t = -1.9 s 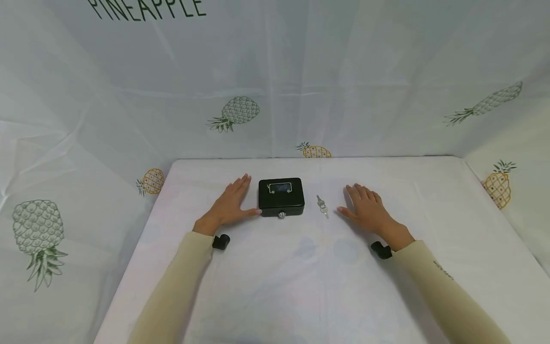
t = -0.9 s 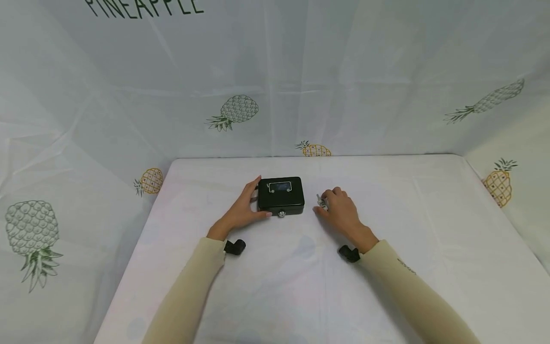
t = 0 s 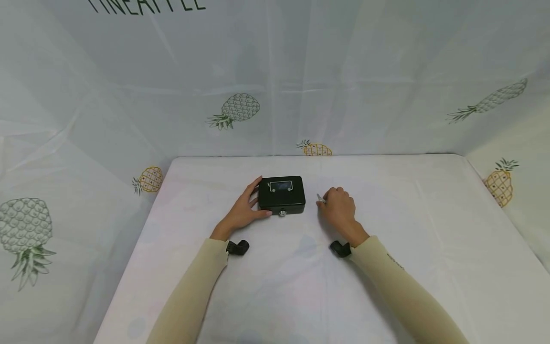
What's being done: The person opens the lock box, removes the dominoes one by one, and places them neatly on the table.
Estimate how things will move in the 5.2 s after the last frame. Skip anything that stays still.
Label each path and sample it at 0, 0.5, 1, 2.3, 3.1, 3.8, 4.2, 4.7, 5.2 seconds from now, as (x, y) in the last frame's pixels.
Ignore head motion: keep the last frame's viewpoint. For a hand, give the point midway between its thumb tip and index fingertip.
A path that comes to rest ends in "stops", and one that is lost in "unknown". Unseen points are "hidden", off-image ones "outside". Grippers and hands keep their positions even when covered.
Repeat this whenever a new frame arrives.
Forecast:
small silver keys on a ring: (321, 200) (318, 201) (311, 207) (288, 217) (286, 217) (285, 217) (282, 216) stops
right hand: (326, 203) (323, 205) (316, 214) (296, 224) (295, 228) (293, 228) (290, 224) (287, 221) (286, 219)

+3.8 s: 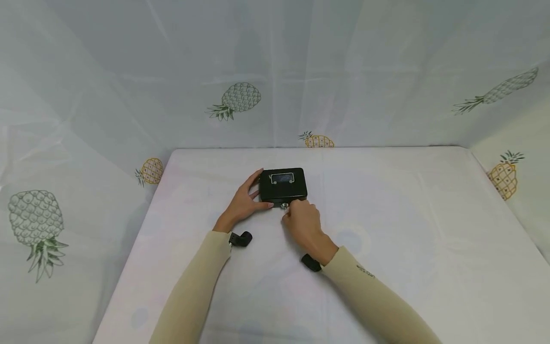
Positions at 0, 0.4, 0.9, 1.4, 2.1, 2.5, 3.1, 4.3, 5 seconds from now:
right hand: (294, 221) (291, 218) (288, 214) (287, 212) (287, 214) (288, 216) (301, 194) (298, 189) (298, 185)

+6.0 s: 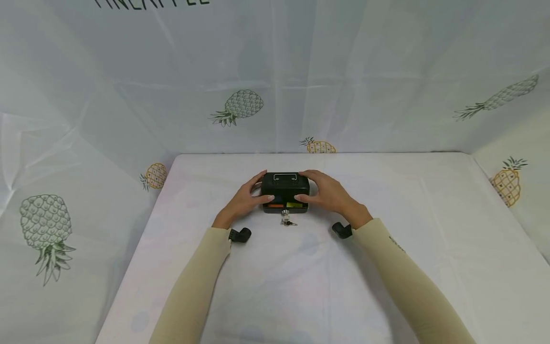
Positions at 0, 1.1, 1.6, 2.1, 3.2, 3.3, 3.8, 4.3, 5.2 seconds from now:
right hand: (299, 186) (302, 173) (307, 164) (308, 161) (306, 184) (304, 190) (297, 204) stops

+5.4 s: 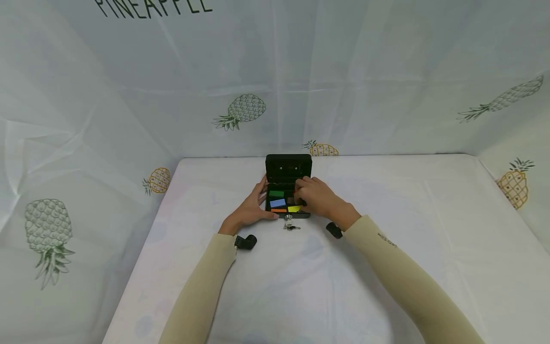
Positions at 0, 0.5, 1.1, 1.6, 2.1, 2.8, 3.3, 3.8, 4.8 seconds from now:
yellow domino: (295, 208) (296, 205) (301, 196) (319, 190) (331, 187) (339, 186) stops
right hand: (300, 210) (301, 209) (307, 199) (325, 193) (338, 190) (346, 188) (347, 188) (330, 193) (301, 201)

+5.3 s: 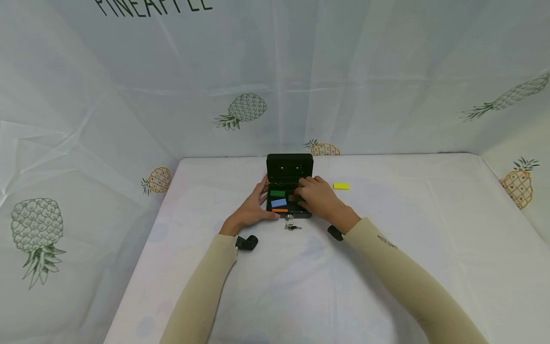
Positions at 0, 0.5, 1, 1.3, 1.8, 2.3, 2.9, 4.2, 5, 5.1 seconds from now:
brown domino: (295, 198) (295, 199) (295, 200) (295, 199) (304, 192) (325, 190) (340, 193) (342, 194) stops
right hand: (300, 201) (300, 202) (301, 203) (300, 200) (312, 195) (334, 193) (349, 196) (348, 196) (308, 197) (306, 197)

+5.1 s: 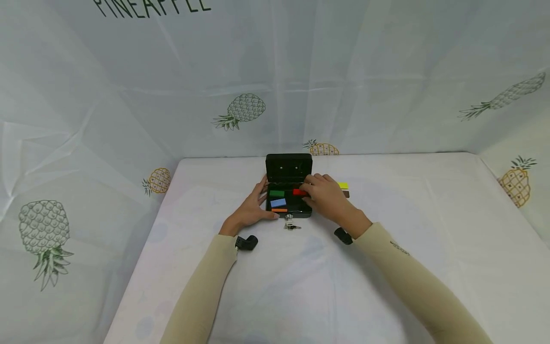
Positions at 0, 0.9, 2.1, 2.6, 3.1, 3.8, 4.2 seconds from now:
red domino: (299, 192) (297, 192) (295, 194) (294, 197) (294, 199) (310, 188) (331, 188)
right hand: (305, 196) (301, 194) (299, 199) (299, 201) (300, 200) (317, 190) (338, 192)

